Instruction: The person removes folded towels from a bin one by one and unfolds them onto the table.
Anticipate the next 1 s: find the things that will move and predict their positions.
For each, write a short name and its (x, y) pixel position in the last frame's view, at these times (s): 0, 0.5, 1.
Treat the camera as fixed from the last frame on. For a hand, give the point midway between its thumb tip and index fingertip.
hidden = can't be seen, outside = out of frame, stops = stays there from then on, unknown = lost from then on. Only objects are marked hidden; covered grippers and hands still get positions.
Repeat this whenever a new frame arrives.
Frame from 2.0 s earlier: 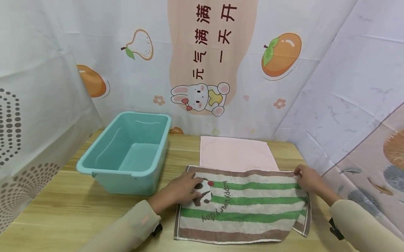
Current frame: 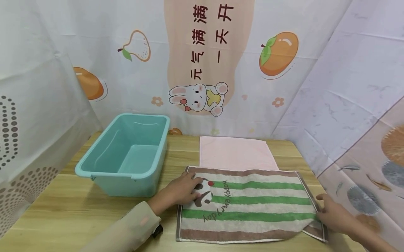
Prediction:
right hand: (320, 211) (326, 219) unknown

